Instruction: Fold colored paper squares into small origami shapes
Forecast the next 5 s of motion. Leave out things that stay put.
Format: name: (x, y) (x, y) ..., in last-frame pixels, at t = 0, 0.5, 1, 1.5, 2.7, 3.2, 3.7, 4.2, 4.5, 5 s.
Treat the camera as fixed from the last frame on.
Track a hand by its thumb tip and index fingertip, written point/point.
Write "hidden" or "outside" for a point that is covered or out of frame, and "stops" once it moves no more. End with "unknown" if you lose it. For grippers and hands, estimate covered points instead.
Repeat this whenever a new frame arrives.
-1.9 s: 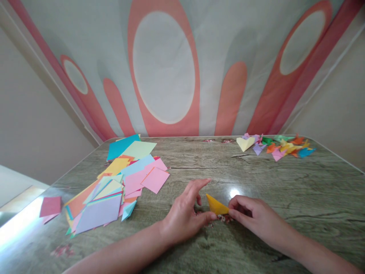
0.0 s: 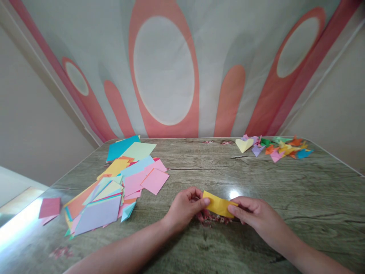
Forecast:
yellow origami paper: (220, 205) (217, 208) (217, 212) (218, 210) (219, 198) (219, 196) (215, 172) (214, 175) (214, 180) (214, 183)
left hand: (212, 203)/(206, 203) (215, 211)/(211, 197) (221, 221)/(212, 194) (215, 209)/(207, 187) (214, 210)/(209, 209) (214, 210)/(209, 211) (212, 177)/(208, 181) (212, 180)/(211, 182) (212, 184)/(213, 187) (218, 184)/(221, 188)
right hand: (228, 208)/(228, 217) (233, 217)/(225, 218) (222, 224)/(223, 224) (227, 209)/(225, 205) (228, 212)/(223, 211) (230, 207)/(229, 209) (223, 174)/(225, 166) (221, 180)/(221, 180) (219, 184)/(219, 185) (217, 185)/(218, 186)

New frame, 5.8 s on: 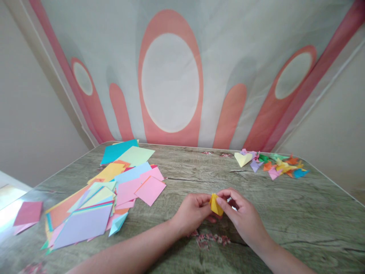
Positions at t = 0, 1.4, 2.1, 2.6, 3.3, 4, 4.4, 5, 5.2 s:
yellow origami paper: (216, 205) (217, 199) (216, 198) (215, 197) (213, 195) (215, 213) (212, 197) (212, 197) (214, 199)
left hand: (222, 205)/(227, 209) (224, 210)/(221, 209) (218, 199)/(215, 203) (216, 198)/(213, 202) (213, 194)/(213, 198) (218, 209)/(216, 215) (214, 199)/(211, 200) (215, 197)/(214, 200) (215, 200)/(217, 204)
right hand: (218, 199)/(217, 200) (222, 194)/(220, 188) (219, 197)/(219, 200) (221, 197)/(218, 196) (215, 205)/(216, 211) (216, 203)/(217, 209) (220, 197)/(220, 200) (220, 195)/(217, 200) (219, 197)/(215, 197)

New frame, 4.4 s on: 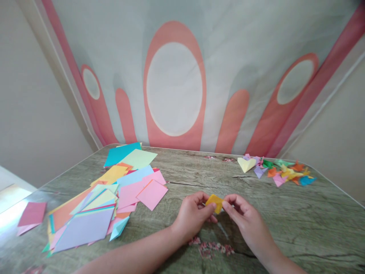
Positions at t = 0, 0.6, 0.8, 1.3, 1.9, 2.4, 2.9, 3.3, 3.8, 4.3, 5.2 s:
yellow origami paper: (215, 203) (216, 203) (217, 206) (219, 212) (221, 216) (217, 205) (217, 201) (216, 204) (214, 202) (214, 203) (217, 201)
left hand: (217, 205)/(214, 206) (218, 203)/(217, 206) (219, 207)/(220, 210) (223, 212)/(221, 216) (226, 210)/(222, 222) (220, 203)/(218, 212) (219, 206)/(217, 213) (220, 206)/(216, 210) (216, 204)/(217, 209) (216, 203)/(219, 210) (219, 207)/(213, 208)

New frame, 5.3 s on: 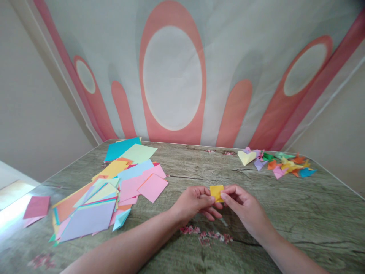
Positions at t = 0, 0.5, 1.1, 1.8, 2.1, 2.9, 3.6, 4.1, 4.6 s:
yellow origami paper: (217, 193) (216, 195) (216, 195) (217, 194) (216, 199) (224, 214) (224, 213) (228, 219) (225, 220)
left hand: (220, 199)/(215, 200) (223, 204)/(220, 206) (221, 205)/(218, 212) (215, 192)/(217, 201) (219, 209)/(215, 201) (221, 221)/(218, 224) (221, 217)/(220, 218) (227, 225)/(224, 224) (223, 228)/(225, 218)
right hand: (223, 195)/(222, 197) (221, 196)/(221, 200) (221, 196)/(221, 200) (222, 194)/(223, 197) (219, 197)/(219, 202) (229, 221)/(230, 225) (231, 217)/(232, 223) (233, 218)/(235, 227) (232, 219)/(234, 225)

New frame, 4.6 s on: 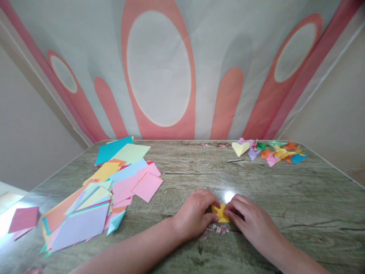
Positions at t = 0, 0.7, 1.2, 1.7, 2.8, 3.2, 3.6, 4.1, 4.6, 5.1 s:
yellow origami paper: (220, 213) (223, 219) stops
left hand: (218, 221)/(220, 211) (216, 230)/(215, 232) unknown
right hand: (227, 211)/(229, 217) (228, 212)/(230, 218) (228, 213)/(228, 219) (226, 213)/(229, 219) (226, 213)/(229, 219) (226, 212)/(229, 218) (226, 212)/(228, 218) (226, 213)/(229, 218) (231, 218)/(227, 222) (234, 219)/(230, 225)

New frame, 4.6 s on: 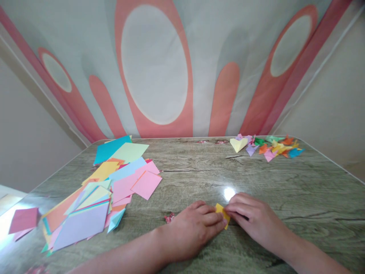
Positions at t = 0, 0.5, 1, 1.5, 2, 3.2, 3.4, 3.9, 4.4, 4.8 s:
yellow origami paper: (223, 214) (223, 216) (223, 216) (224, 216) (221, 216) (215, 214) (215, 215) (216, 212) (216, 215) (216, 216)
left hand: (217, 237)/(230, 224) (218, 235)/(230, 226) (216, 230)/(227, 224) (217, 230)/(227, 222) (212, 231)/(224, 224) (211, 217)/(213, 217) (213, 214)/(213, 216) (215, 220)/(214, 221) (215, 220)/(218, 216) (211, 218)/(217, 208)
right hand: (230, 212)/(226, 216) (233, 213)/(228, 219) (233, 216)/(227, 223) (232, 228)/(230, 240) (231, 214)/(223, 219) (220, 225)/(218, 219) (222, 220)/(218, 220) (223, 218)/(218, 217) (222, 221)/(223, 223) (222, 221)/(222, 223)

